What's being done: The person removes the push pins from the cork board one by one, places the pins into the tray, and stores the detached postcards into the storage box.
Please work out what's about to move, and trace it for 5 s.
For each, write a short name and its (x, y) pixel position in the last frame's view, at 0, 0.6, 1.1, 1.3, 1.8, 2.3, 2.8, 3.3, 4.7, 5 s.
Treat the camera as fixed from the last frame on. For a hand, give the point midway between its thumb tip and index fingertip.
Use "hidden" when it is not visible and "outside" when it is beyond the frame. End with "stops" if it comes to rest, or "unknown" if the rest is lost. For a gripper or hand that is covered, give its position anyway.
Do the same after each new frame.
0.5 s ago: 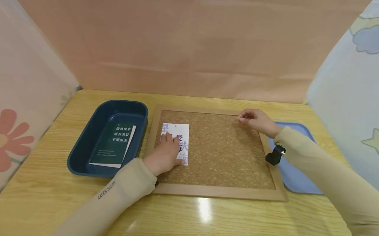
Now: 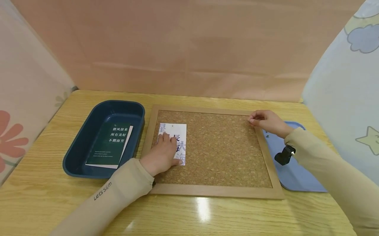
small clear push pin: (249, 122) (257, 123) (261, 124) (263, 125) (264, 127) stops
right hand: (254, 121) (262, 124) (267, 125) (269, 126) (269, 127) (270, 126) (261, 121) (238, 121) (209, 125) (200, 127)

